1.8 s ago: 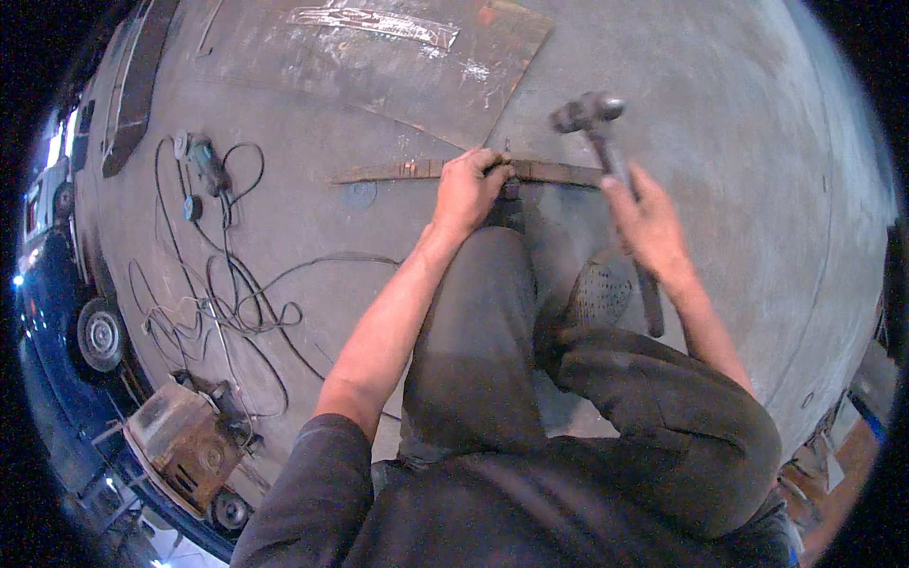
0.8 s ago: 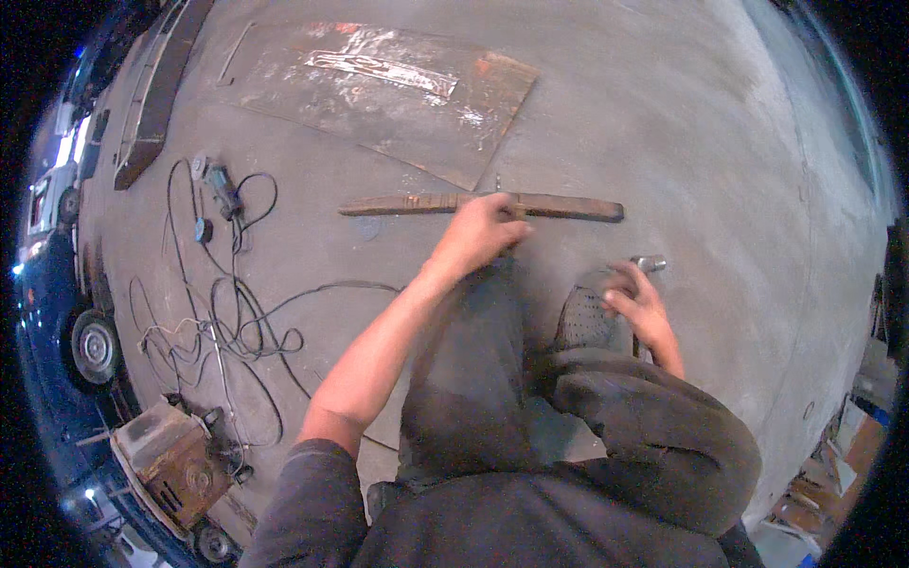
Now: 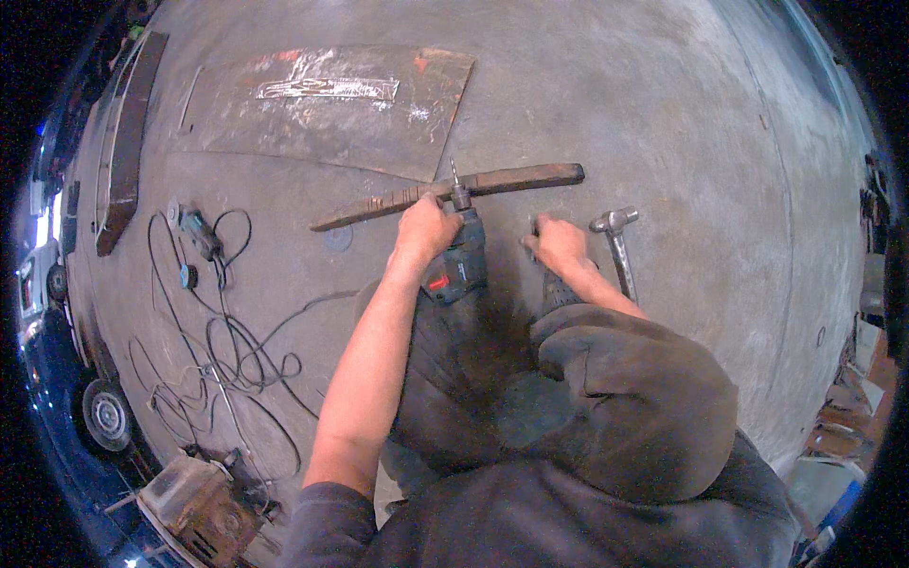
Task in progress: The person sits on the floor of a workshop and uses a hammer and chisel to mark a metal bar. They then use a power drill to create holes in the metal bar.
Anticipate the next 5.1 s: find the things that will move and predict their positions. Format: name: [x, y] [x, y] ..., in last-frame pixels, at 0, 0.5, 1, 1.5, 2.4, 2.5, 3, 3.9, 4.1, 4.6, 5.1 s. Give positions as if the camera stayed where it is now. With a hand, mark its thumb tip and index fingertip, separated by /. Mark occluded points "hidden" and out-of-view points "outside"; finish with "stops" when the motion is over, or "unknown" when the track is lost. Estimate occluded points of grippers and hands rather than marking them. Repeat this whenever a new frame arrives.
metal hammer: [619, 253] [619, 253] [619, 253] [619, 253] [619, 253] [619, 253] [617, 247] [614, 239] [629, 238] [447, 280] [382, 354]
blue-grey power drill: [460, 257] [472, 252] [465, 240] [473, 243] [496, 283] [475, 279] [407, 221] [344, 219] [344, 221] [272, 247] [304, 228]
long brown bar: [447, 189] [447, 189] [447, 189] [439, 200] [350, 456] [340, 476] [297, 461] stops
small metal chisel: [534, 231] hidden hidden hidden hidden hidden hidden hidden hidden [637, 277] [637, 277]
left hand: [459, 216]/[441, 206] [491, 234]/[458, 222] [396, 174]/[384, 168] [400, 224]/[393, 210] [365, 470]/[361, 471] [385, 462]/[378, 464] [361, 258]/[325, 220] [351, 198]/[347, 182] [333, 202]/[331, 186] [254, 243]/[247, 231] [262, 227]/[285, 207]
right hand: [531, 239]/[544, 229] [623, 221]/[640, 205] [616, 243]/[629, 220] [465, 230]/[478, 200] [481, 271]/[499, 227] [479, 251]/[490, 207] [388, 200]/[397, 143] [608, 256]/[629, 240] [615, 246]/[628, 227] [477, 271]/[461, 256] [617, 288]/[624, 278]

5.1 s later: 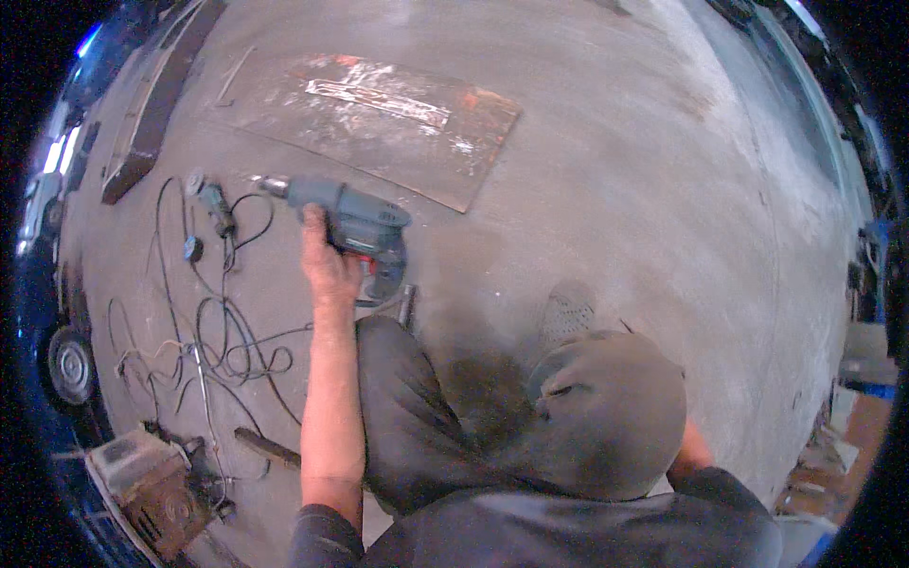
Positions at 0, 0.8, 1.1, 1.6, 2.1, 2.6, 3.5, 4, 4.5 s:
blue-grey power drill: [352, 223] [506, 218] [480, 230] [461, 248] [448, 136] [461, 36] [413, 86] [430, 91] [435, 132]
left hand: [309, 211]/[333, 199] [461, 187]/[467, 197] [423, 193]/[450, 203] [267, 114]/[448, 123] [385, 82]/[432, 108] outside/[445, 32] [425, 58]/[441, 87] [438, 72]/[446, 92] [454, 111]/[454, 123]
right hand: [611, 342]/[619, 333] [592, 368]/[600, 364] [575, 294]/[574, 295] [541, 503]/[567, 387] [500, 206]/[529, 136] [493, 56]/[527, 53] [388, 89]/[423, 107] [410, 90]/[443, 106] [423, 141]/[451, 147]

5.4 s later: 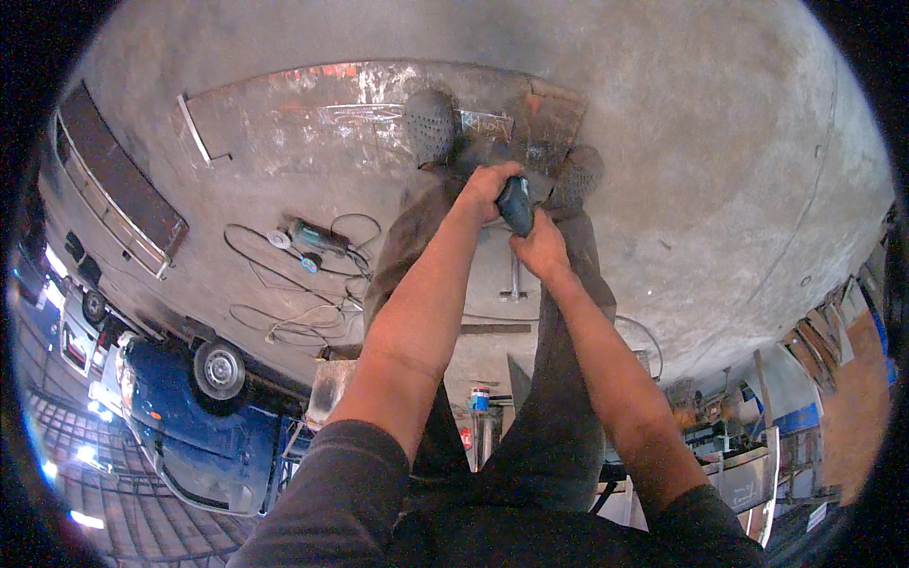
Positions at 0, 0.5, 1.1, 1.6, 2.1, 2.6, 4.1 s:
right hand: [515, 237]/[532, 216] [515, 232]/[532, 213] [517, 231]/[535, 211] [522, 232]/[536, 210] [524, 230]/[537, 207] [528, 229]/[538, 206] [534, 224]/[544, 201]

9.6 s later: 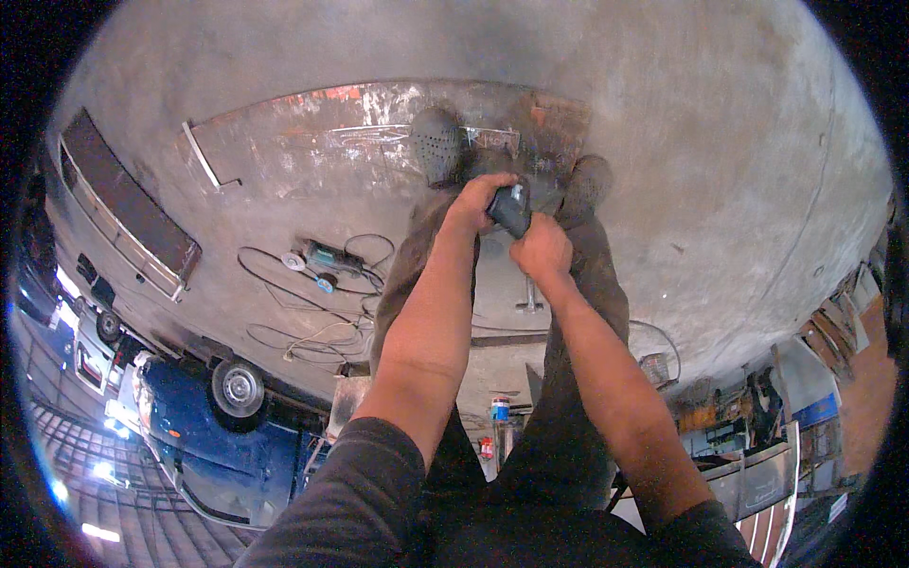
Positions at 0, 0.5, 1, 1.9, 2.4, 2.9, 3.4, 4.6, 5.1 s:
blue-grey power drill: [510, 210] [517, 211] [492, 217] [485, 208] [482, 206] [483, 208] [475, 203] [473, 202] [482, 196]
left hand: [513, 178]/[517, 180] [518, 174]/[523, 176] [486, 181]/[490, 185] [480, 173]/[481, 177] [479, 172]/[481, 177] [479, 172]/[481, 176] [465, 171]/[472, 175] [464, 171]/[470, 174] [474, 176]/[456, 180]
right hand: [525, 242]/[536, 224] [530, 242]/[540, 225] [507, 249]/[517, 223] [495, 239]/[508, 213] [496, 237]/[506, 213] [494, 237]/[506, 216] [486, 235]/[502, 211] [481, 237]/[499, 208] [494, 236]/[503, 212]

